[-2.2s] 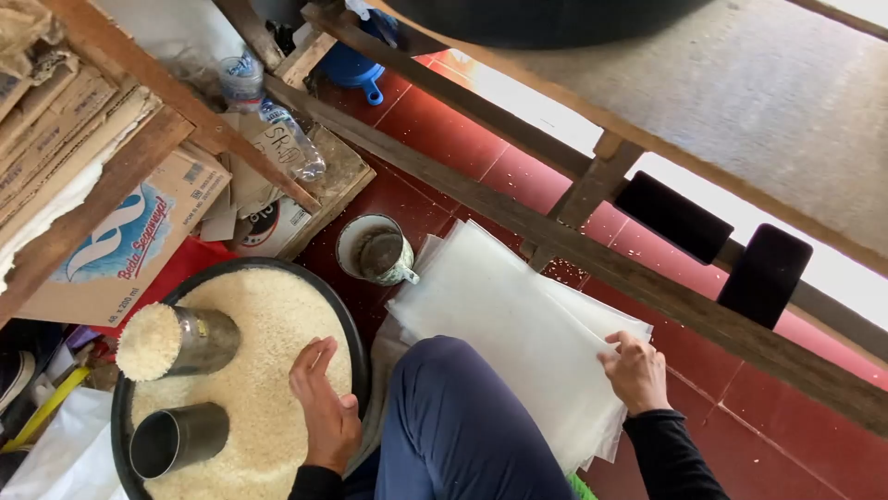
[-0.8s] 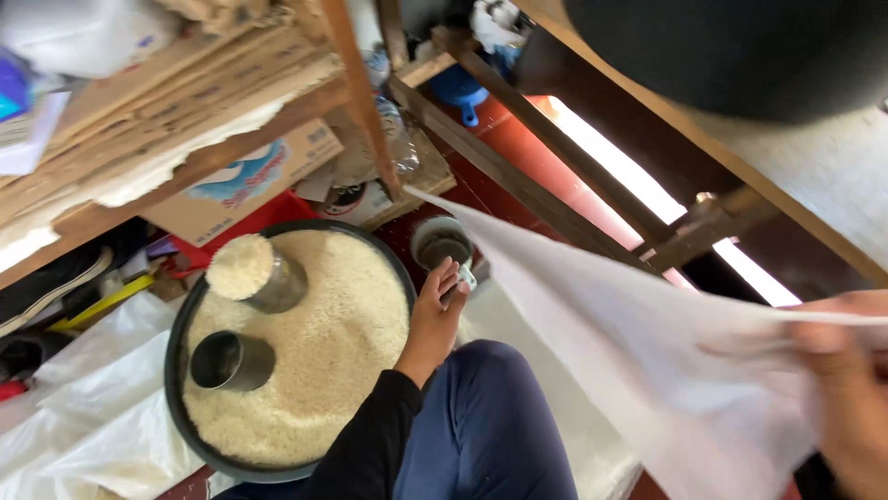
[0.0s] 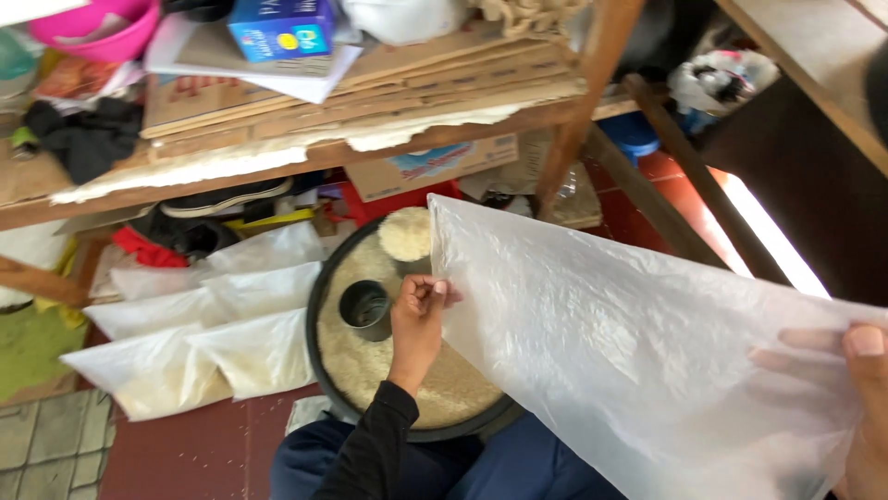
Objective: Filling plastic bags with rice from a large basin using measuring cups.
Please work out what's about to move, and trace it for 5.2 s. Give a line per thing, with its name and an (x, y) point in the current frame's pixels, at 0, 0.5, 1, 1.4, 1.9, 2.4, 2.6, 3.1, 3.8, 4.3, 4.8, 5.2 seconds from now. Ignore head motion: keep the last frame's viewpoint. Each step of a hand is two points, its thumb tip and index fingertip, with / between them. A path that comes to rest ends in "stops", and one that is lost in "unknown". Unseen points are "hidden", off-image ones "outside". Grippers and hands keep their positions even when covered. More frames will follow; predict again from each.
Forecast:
translucent plastic bag: (638, 347) (511, 365) (523, 324) (475, 210) (430, 264) (438, 262) (443, 284) (437, 323) (399, 302) (396, 298) (447, 243) (437, 286)
large metal measuring cup: (409, 242) (409, 242) (409, 242) (409, 242) (409, 242) (409, 242) (409, 242) (409, 242) hidden hidden (456, 313) (464, 340)
left hand: (443, 287)/(440, 286) (432, 299)/(440, 304) (378, 258)/(387, 252) (370, 235)/(376, 236) (370, 235)/(375, 230) (374, 247)/(377, 241) (378, 254)/(376, 251) (383, 258)/(380, 252) (400, 270)/(391, 263) (414, 272)/(396, 259) (440, 312)/(428, 290) (463, 349)/(468, 334)
right hand: (866, 330)/(796, 336) (484, 301)/(469, 268) (498, 249)/(492, 246) (495, 227)/(487, 220) (474, 214)/(461, 211) (477, 241)/(467, 242) (472, 251)/(465, 249) (466, 250)/(467, 241) (454, 282)/(448, 231) (432, 281)/(438, 230) (469, 309)/(475, 288) (460, 326)/(484, 311)

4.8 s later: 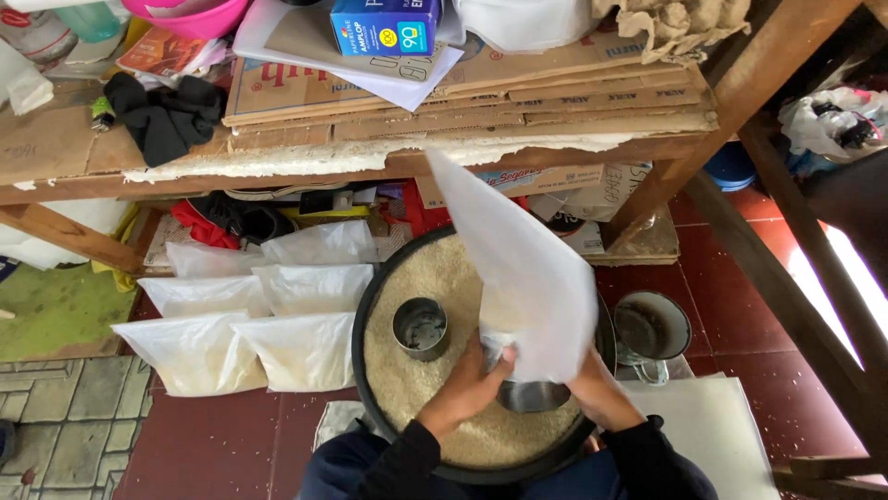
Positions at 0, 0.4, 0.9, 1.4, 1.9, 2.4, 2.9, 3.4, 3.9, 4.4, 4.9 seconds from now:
translucent plastic bag: (524, 278) (510, 326) (502, 350) (493, 332) (486, 325) (528, 329) (581, 318) (618, 339) (596, 332) (581, 329) (545, 307)
large metal measuring cup: (527, 358) (537, 396) (561, 390) (545, 375) (530, 353) (658, 317) (745, 309) (725, 330) (728, 351) hidden hidden
left hand: (513, 357)/(495, 325) (534, 403)/(533, 380) (535, 378)/(575, 371) (497, 346)/(572, 328) (481, 360)/(563, 335) (577, 438)/(565, 381) (556, 381)/(547, 347) (615, 386)/(646, 317) (570, 346)/(562, 306) (521, 373)/(513, 335) (491, 272)/(514, 263)
right hand: (540, 354)/(545, 329) (538, 381)/(558, 361) (540, 415)/(579, 333) (507, 367)/(568, 283) (496, 352)/(541, 264) (674, 304)/(736, 238) (790, 306)/(811, 275) (780, 335)/(792, 341) (730, 340)/(774, 357) (646, 352)/(676, 312) (632, 302)/(629, 296)

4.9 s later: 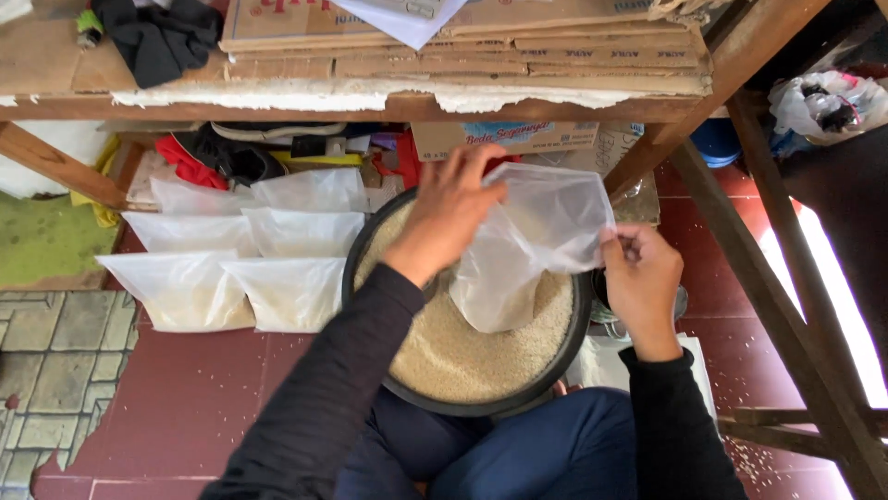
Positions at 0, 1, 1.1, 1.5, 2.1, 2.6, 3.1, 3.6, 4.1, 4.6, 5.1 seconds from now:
translucent plastic bag: (524, 243) (512, 240) (511, 226) (498, 224) (507, 251) (505, 229) (507, 240) (505, 231) (506, 224) (507, 235) (514, 234)
left hand: (475, 207)/(498, 198) (425, 172)/(424, 184) (422, 171)/(421, 183) (409, 143)/(407, 148) (438, 197)/(434, 166) (442, 232)/(447, 210) (429, 203)/(434, 210) (427, 218)/(428, 225) (435, 212)/(435, 217) (429, 209)/(436, 224) (424, 222)/(429, 226)
right hand: (606, 241)/(604, 235) (623, 270)/(599, 233) (614, 277)/(596, 237) (607, 265)/(613, 255) (609, 292)/(617, 281) (526, 284)/(566, 252) (567, 268)/(571, 263) (543, 279)/(549, 268) (546, 265)/(547, 274) (553, 278)/(546, 288) (556, 292)/(551, 305)

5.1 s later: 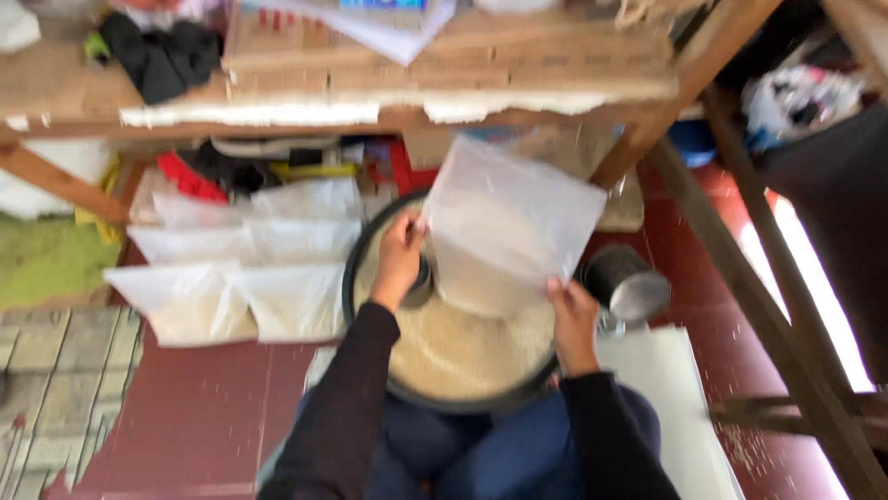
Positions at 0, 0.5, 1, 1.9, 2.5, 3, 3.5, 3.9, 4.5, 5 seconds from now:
translucent plastic bag: (506, 229) (501, 235) (491, 250) (490, 276) (495, 257) (497, 264) (489, 260) (485, 259) (488, 269) (490, 278)
left hand: (421, 222)/(427, 225) (432, 223)/(433, 233) (430, 213)/(433, 227) (427, 242)/(443, 238) (441, 236)/(437, 236) (433, 225)/(436, 234) (430, 222)/(438, 231) (428, 219)/(432, 226) (446, 230)/(439, 210) (448, 247)/(451, 248)

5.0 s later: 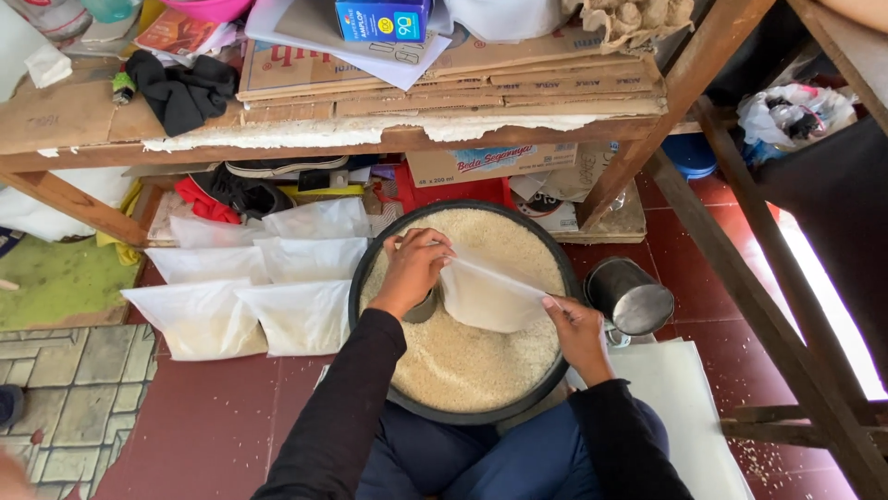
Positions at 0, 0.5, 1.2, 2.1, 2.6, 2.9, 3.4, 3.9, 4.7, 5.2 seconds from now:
translucent plastic bag: (491, 294) (492, 296) (492, 298) (479, 249) (475, 252) (480, 251) (491, 260) (492, 269) (493, 297) (443, 310)
left hand: (450, 264)/(452, 265) (449, 261)/(451, 264) (451, 267)/(449, 264) (414, 201)/(412, 210) (418, 246)/(408, 230) (393, 236)/(409, 231) (473, 316)/(461, 268) (459, 310)/(450, 293) (386, 249)/(394, 261) (352, 278)/(341, 247)
right hand: (548, 306)/(547, 301) (551, 305)/(547, 301) (549, 303)/(544, 298) (546, 241)/(537, 249) (519, 201)/(510, 213) (553, 196)/(540, 208) (546, 201)/(531, 215) (560, 219)/(546, 232) (580, 244)/(564, 255) (519, 239)/(504, 248)

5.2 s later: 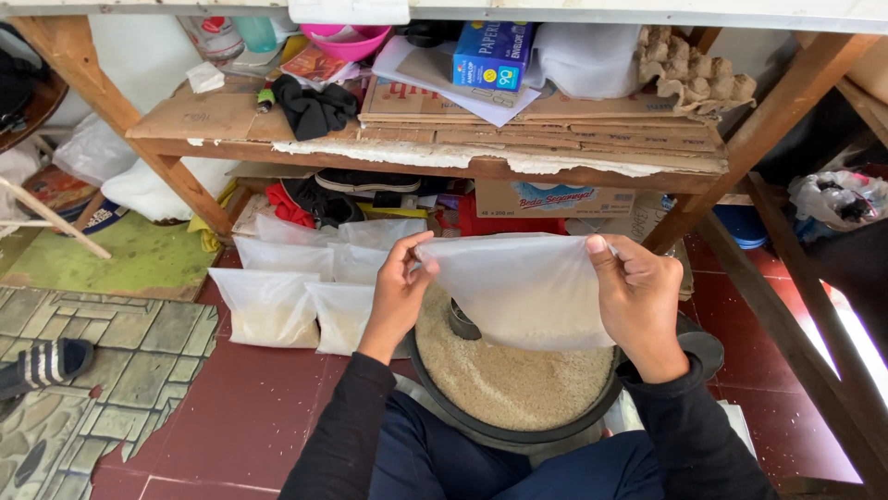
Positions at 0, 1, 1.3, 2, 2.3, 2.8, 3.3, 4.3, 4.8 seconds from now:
translucent plastic bag: (520, 292) (275, 345) (289, 358) (323, 353) (332, 356) (346, 364) stops
left hand: (440, 262)/(432, 239) (194, 317)/(198, 315) (222, 340)/(229, 336) (268, 325)/(274, 320) (296, 327)/(282, 302) (461, 396)/(452, 398) (466, 386)/(464, 381) (479, 396)/(462, 413) (486, 378)/(469, 378)
right hand: (594, 239)/(580, 247) (324, 321)/(317, 330) (336, 336)/(334, 347) (364, 330)/(369, 322) (469, 354)/(473, 349) (533, 403)/(548, 418) (534, 396)/(551, 422) (535, 401)/(547, 419) (552, 381)/(563, 390)

